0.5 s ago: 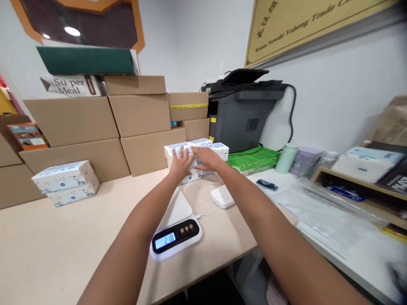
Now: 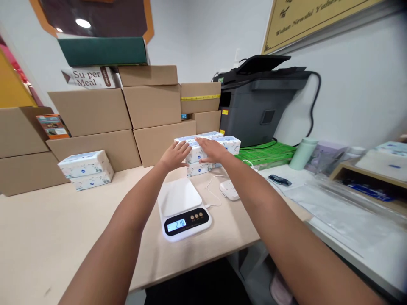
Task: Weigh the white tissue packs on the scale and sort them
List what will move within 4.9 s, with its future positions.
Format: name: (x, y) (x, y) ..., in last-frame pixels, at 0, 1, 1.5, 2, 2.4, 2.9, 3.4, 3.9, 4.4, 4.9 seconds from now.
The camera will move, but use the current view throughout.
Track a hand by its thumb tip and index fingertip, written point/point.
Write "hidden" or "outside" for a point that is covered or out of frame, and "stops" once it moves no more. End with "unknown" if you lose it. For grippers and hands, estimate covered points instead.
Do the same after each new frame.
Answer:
white Manhua tissue pack: (195, 152) (195, 157) (180, 205) (184, 207) (192, 198) (192, 197) (192, 197) (191, 194) stops
left hand: (187, 165)/(190, 148) (181, 159)/(189, 149) (164, 217)/(167, 199) (155, 209)/(155, 186) (160, 204)/(158, 185) (160, 206)/(157, 187) (159, 205)/(155, 186) (158, 207)/(162, 191) (160, 207)/(162, 198) (158, 212)/(163, 210)
right hand: (199, 161)/(192, 139) (202, 164)/(193, 149) (195, 216)/(180, 198) (193, 213)/(196, 177) (195, 206)/(197, 174) (194, 203)/(203, 170) (190, 205)/(202, 175) (189, 202)/(206, 177) (191, 203)/(202, 179) (193, 201)/(199, 174)

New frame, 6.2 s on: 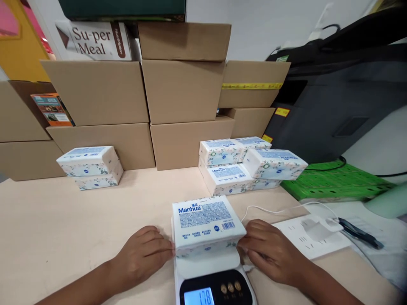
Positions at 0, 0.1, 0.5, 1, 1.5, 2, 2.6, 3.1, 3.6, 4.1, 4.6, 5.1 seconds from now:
left hand: (167, 253)/(175, 256) (167, 254)/(176, 255) (163, 250)/(175, 252) (166, 251)/(174, 253) (170, 246)/(175, 247) (165, 236)/(175, 236) (165, 235)/(175, 233) (164, 236)/(175, 234) (165, 236)/(176, 235) (166, 237)/(176, 236) (167, 239)/(177, 237) (166, 240)/(177, 239)
right hand: (248, 243)/(241, 253) (249, 243)/(239, 251) (249, 242)/(238, 249) (247, 235)/(244, 247) (248, 237)/(246, 247) (248, 236)/(242, 243) (247, 235)/(241, 241) (247, 235)/(241, 242) (248, 236)/(242, 243) (247, 236)/(243, 243) (247, 236)/(244, 245) (246, 235)/(246, 245)

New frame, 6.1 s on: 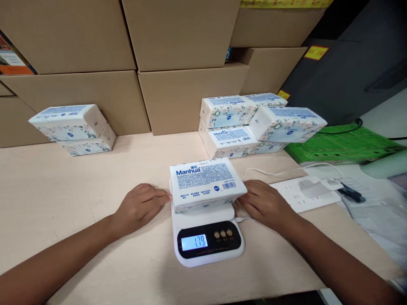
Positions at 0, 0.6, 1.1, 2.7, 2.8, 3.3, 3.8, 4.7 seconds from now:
white Manhua tissue pack: (206, 183) (203, 183) (205, 184) (205, 184) (205, 184) (205, 194) (16, 195) (75, 175)
left hand: (161, 201)/(172, 200) (159, 199)/(171, 200) (161, 200)/(172, 200) (160, 199)/(170, 199) (159, 198)/(168, 195) (176, 240)/(165, 185) unknown
right hand: (240, 193)/(235, 201) (240, 194)/(235, 202) (241, 193)/(233, 199) (247, 189)/(236, 193) (248, 188)/(238, 183) (233, 233)/(225, 176) (54, 219)/(64, 145) (82, 182)/(81, 169)

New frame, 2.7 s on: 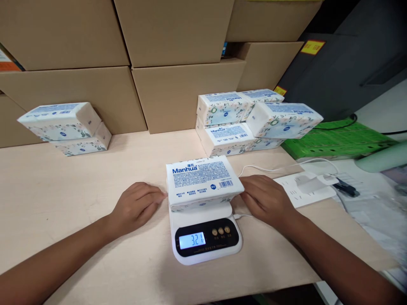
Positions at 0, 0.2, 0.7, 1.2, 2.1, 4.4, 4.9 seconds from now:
white Manhua tissue pack: (203, 182) (203, 182) (202, 192) (3, 199) (69, 176) hidden (61, 162)
white Manhua tissue pack: (284, 120) (284, 120) (284, 120) (284, 120) hidden hidden (191, 167)
left hand: (157, 199)/(167, 199) (156, 198)/(165, 194) (172, 240)/(160, 185) unknown
right hand: (244, 187)/(234, 191) (245, 186)/(235, 181) (230, 232)/(222, 174) (44, 222)/(54, 146) (77, 183)/(75, 170) unknown

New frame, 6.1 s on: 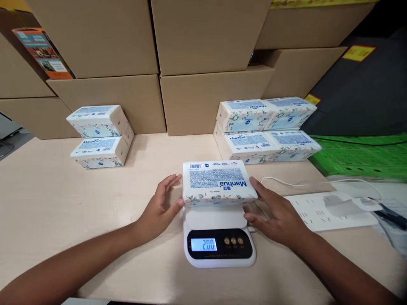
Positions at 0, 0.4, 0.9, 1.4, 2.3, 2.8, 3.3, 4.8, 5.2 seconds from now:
white Manhua tissue pack: (218, 184) (222, 194) (225, 194) (226, 194) (226, 196) (225, 195) (224, 196) (221, 189) (221, 189)
left hand: (183, 203)/(177, 175) (191, 221)/(190, 180) (190, 217)/(189, 183) (192, 221)/(187, 189) (189, 215)/(187, 189) (182, 201)/(186, 189) (182, 201)/(187, 189) (156, 181)/(164, 162) (157, 182)/(165, 162)
right hand: (241, 210)/(243, 177) (253, 214)/(248, 187) (248, 213)/(249, 192) (249, 210)/(248, 196) (248, 212)/(246, 200) (249, 210)/(247, 198) (247, 210)/(243, 201) (295, 190)/(284, 167) (296, 187)/(281, 166)

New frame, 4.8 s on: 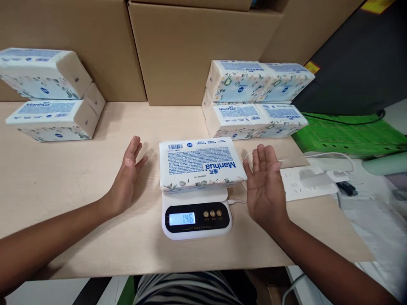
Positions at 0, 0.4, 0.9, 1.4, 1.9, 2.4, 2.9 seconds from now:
white Manhua tissue pack: (201, 164) (201, 164) (201, 164) (196, 174) hidden outside (17, 121)
left hand: (124, 156)/(137, 135) (124, 156)/(139, 134) (117, 154)/(129, 129) (164, 282)/(131, 178) unknown
right hand: (275, 164)/(267, 141) (276, 161)/(264, 140) (288, 154)/(265, 141) (247, 197)/(234, 145) unknown

